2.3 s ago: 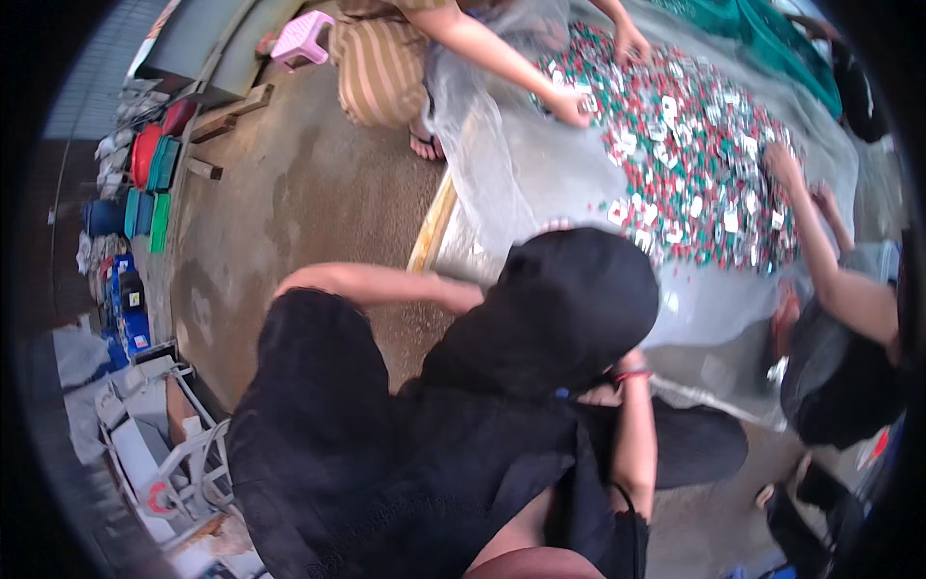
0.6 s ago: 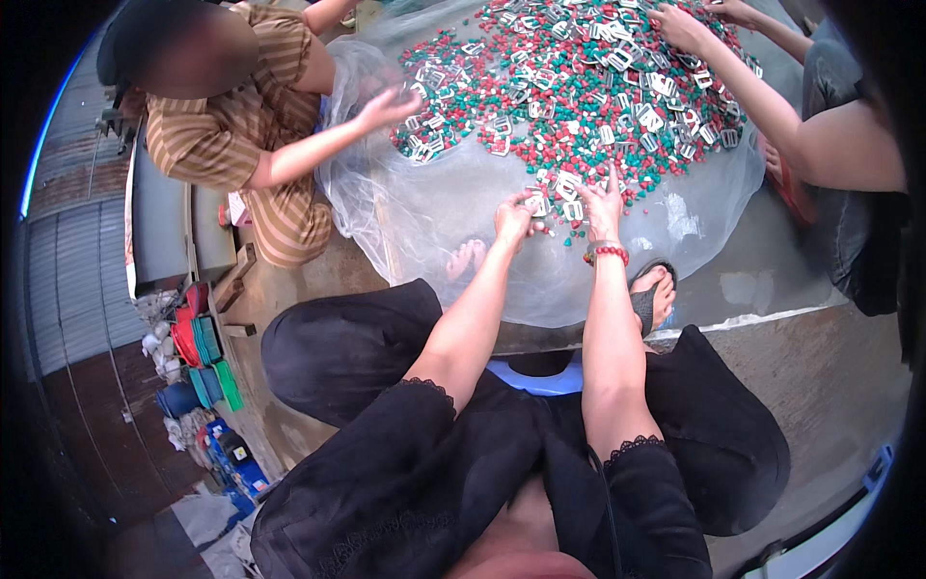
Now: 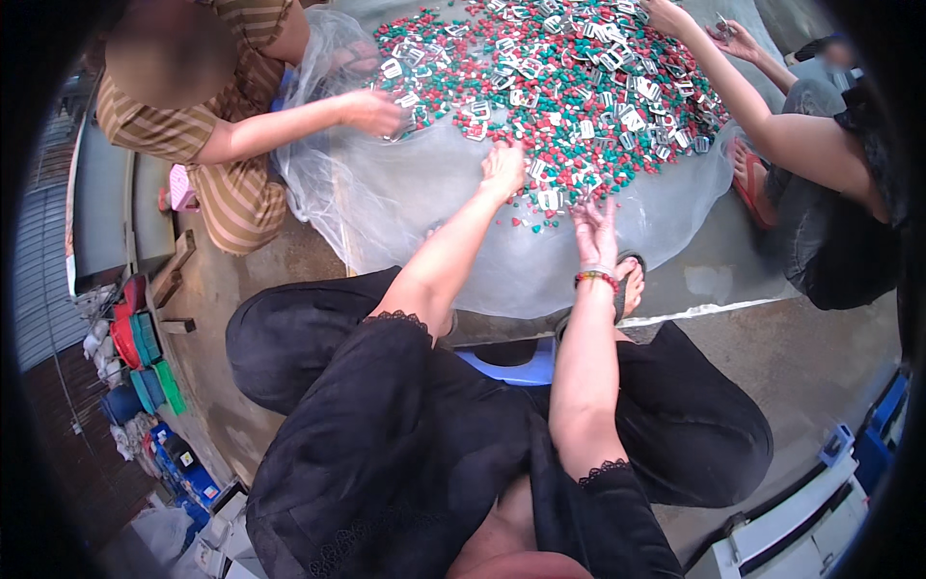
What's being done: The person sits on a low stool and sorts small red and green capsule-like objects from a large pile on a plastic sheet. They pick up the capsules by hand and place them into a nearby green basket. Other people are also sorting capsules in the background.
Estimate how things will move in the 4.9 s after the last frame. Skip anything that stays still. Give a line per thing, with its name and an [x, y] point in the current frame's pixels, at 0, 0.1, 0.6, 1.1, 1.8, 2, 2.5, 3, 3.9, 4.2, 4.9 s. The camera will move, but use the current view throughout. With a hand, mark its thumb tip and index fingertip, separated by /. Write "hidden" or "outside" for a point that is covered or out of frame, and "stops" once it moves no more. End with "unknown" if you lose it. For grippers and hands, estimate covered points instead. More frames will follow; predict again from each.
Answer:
bunch of silver metal buckles: [590, 220] [582, 219] [550, 215] [557, 224] [596, 209] [598, 209] [576, 212] [566, 205] [601, 214] [611, 220] [595, 215]
left hand: [526, 171]/[516, 148] [522, 171]/[515, 154] [513, 178]/[513, 166] [513, 184]/[509, 171] [562, 151]/[554, 135] [515, 204]/[512, 184] [511, 168]/[513, 152] [567, 169]/[567, 164] [516, 150]/[519, 141] [543, 191]/[530, 171] [496, 113]/[484, 91]
right hand: [587, 207]/[609, 195] [581, 209]/[587, 188] [550, 179]/[541, 171] [559, 194]/[553, 178] [619, 194]/[612, 178] [608, 201]/[613, 181] [591, 196]/[584, 177] [594, 188]/[572, 172] [613, 194]/[613, 186] [619, 201]/[625, 195] [626, 199]/[606, 182]

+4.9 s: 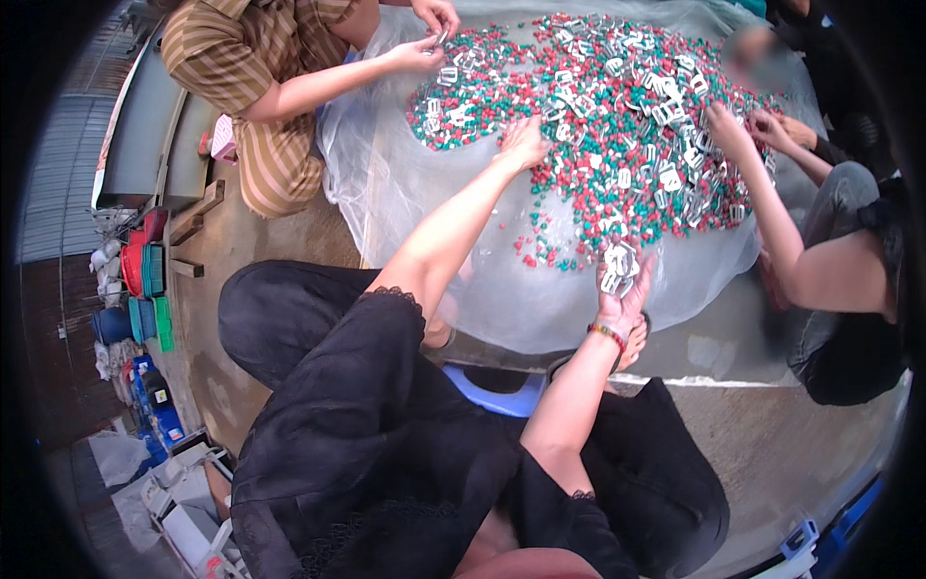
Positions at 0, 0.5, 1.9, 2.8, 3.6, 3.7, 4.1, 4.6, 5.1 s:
bunch of silver metal buckles: [618, 268] [592, 248] [598, 243] outside hidden hidden hidden hidden hidden
left hand: [548, 146]/[542, 122] [545, 174]/[554, 153] [560, 163]/[549, 163] outside [585, 219]/[605, 207] [577, 220]/[597, 208] [544, 184]/[551, 179] [591, 222]/[587, 218] [575, 192]/[554, 194]
right hand: [652, 259]/[637, 238] [601, 245]/[618, 226] [638, 241]/[620, 211] [647, 219]/[650, 205] [657, 240]/[685, 230] [653, 237]/[683, 223] [576, 218]/[584, 207] [590, 229]/[636, 212] [592, 221]/[621, 209]

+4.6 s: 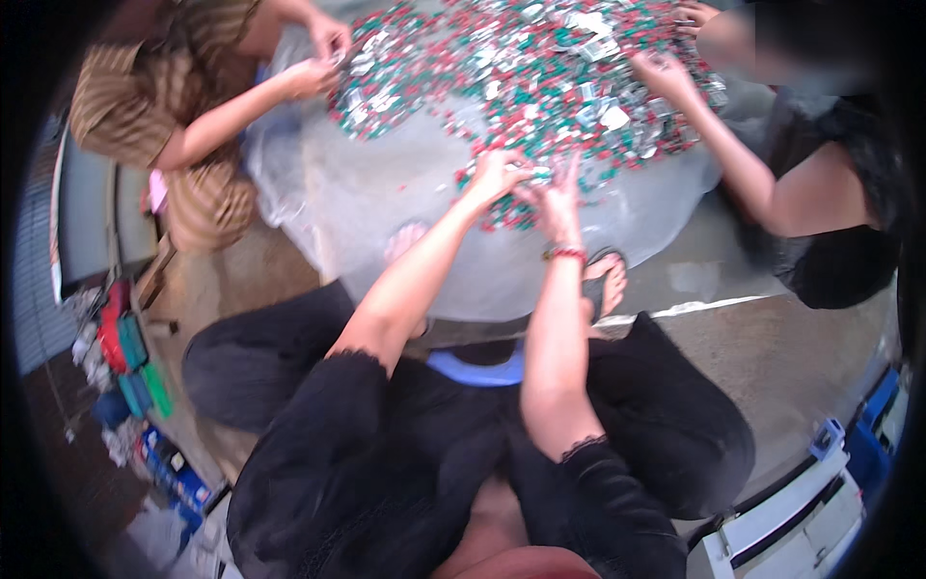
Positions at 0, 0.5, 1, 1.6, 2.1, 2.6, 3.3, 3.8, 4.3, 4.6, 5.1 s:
bunch of silver metal buckles: hidden hidden [458, 140] hidden hidden [446, 108] [498, 151] [463, 1] hidden hidden hidden
bunch of silver metal buckles: hidden hidden hidden hidden hidden hidden hidden hidden hidden [505, 115] [524, 158]
left hand: [532, 173]/[528, 170] [507, 147]/[487, 156] [464, 110]/[470, 107] [512, 161]/[514, 142] [510, 145]/[509, 127] [449, 85]/[460, 79] [488, 127]/[503, 128] outside [488, 68]/[488, 46] [503, 125]/[496, 113] [523, 152]/[520, 145]
right hand: [533, 181]/[576, 150] [534, 171]/[560, 151] [543, 167]/[548, 163] [541, 178]/[546, 175] [575, 154]/[566, 155] [522, 146]/[532, 146] [589, 160]/[579, 157] [570, 120]/[578, 112] [596, 153]/[594, 146] [592, 155]/[593, 144] [547, 148]/[530, 155]

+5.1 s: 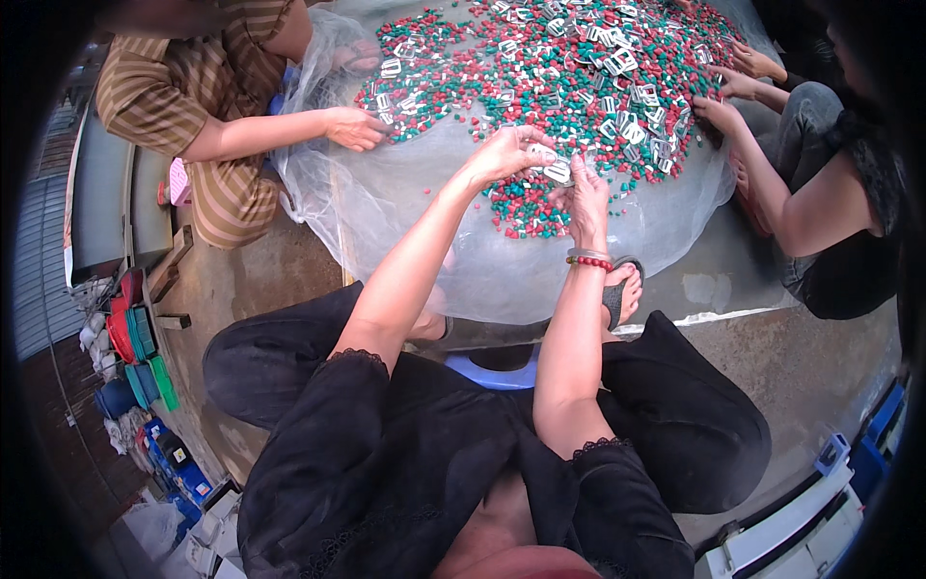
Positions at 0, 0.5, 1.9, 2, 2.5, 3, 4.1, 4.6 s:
bunch of silver metal buckles: [554, 166] [573, 159] [574, 177] [579, 179] [569, 173] [632, 200] [599, 225] [609, 222]
left hand: [554, 160]/[550, 154] [546, 145]/[546, 138] [558, 190]/[562, 168] [564, 195]/[567, 185] [562, 171]/[574, 153] [516, 119]/[539, 131] [530, 98]/[526, 79] [545, 101]/[544, 88]
right hand: [576, 158]/[559, 164] [578, 153]/[573, 147] [587, 170]/[581, 160] [590, 175]/[585, 168] [588, 174]/[583, 163] [658, 174]/[642, 185] [623, 195]/[612, 184] [632, 207]/[623, 198]

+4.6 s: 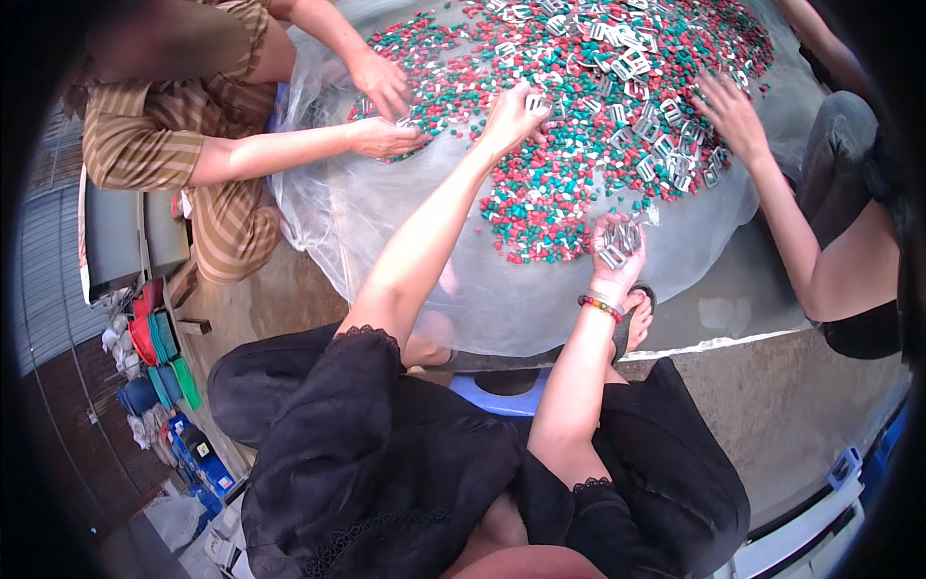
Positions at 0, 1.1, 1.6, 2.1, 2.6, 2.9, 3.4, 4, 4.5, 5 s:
bunch of silver metal buckles: [618, 245] [606, 231] [612, 240] [585, 230] [609, 235] [636, 247] [617, 242] [616, 232] [619, 236] [583, 214]
left hand: [544, 113]/[543, 97] [561, 165]/[554, 158] [571, 153]/[585, 141] [536, 160]/[531, 142] [628, 159]/[636, 141] [602, 161]/[621, 158] [527, 155]/[530, 143] [570, 166]/[559, 167] [533, 175]/[536, 167] [566, 203]/[566, 191]
right hand: [644, 229]/[633, 219] [636, 219]/[621, 195] [652, 228]/[634, 200] [624, 218]/[609, 201] [643, 225]/[635, 204] [663, 245]/[660, 223] [647, 225]/[637, 207] [636, 220]/[627, 203] [641, 226]/[635, 204] [608, 209]/[596, 184]

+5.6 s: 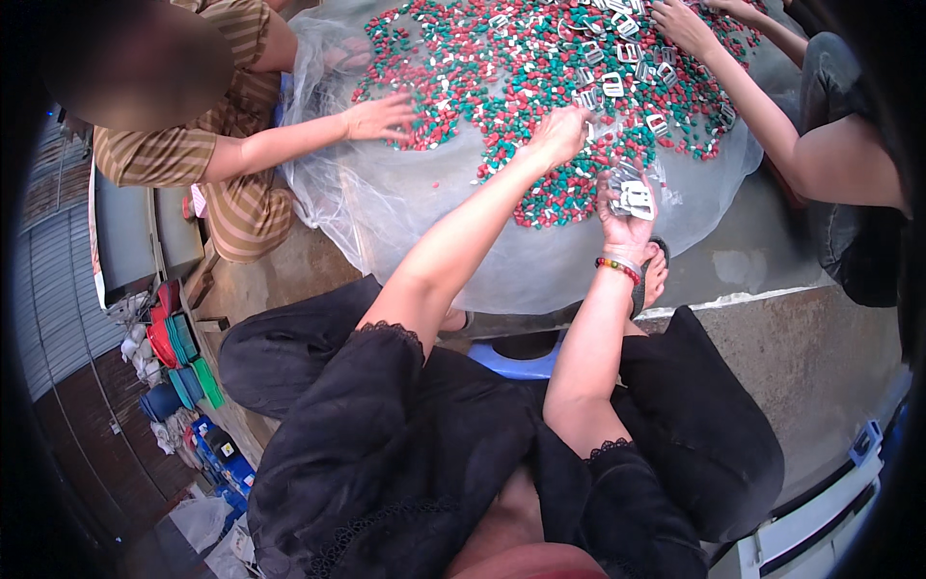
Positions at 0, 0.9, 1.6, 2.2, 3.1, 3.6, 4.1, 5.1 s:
bunch of silver metal buckles: [631, 195] [598, 156] outside hidden hidden hidden hidden hidden
few silver metal buckles: hidden hidden hidden hidden [515, 143] [490, 164] [511, 175] [486, 176]
left hand: [592, 134]/[591, 123] [546, 148]/[576, 147] outside [640, 113]/[652, 83] [528, 152]/[523, 138] [490, 138]/[499, 138] [525, 182]/[511, 173] [490, 173]/[483, 177]
right hand: [648, 180]/[638, 160] [593, 164]/[602, 132] [656, 166]/[665, 150] [670, 187]/[680, 181] [563, 166]/[569, 165] [537, 182]/[571, 152] [545, 175]/[558, 157] [539, 198]/[553, 181]

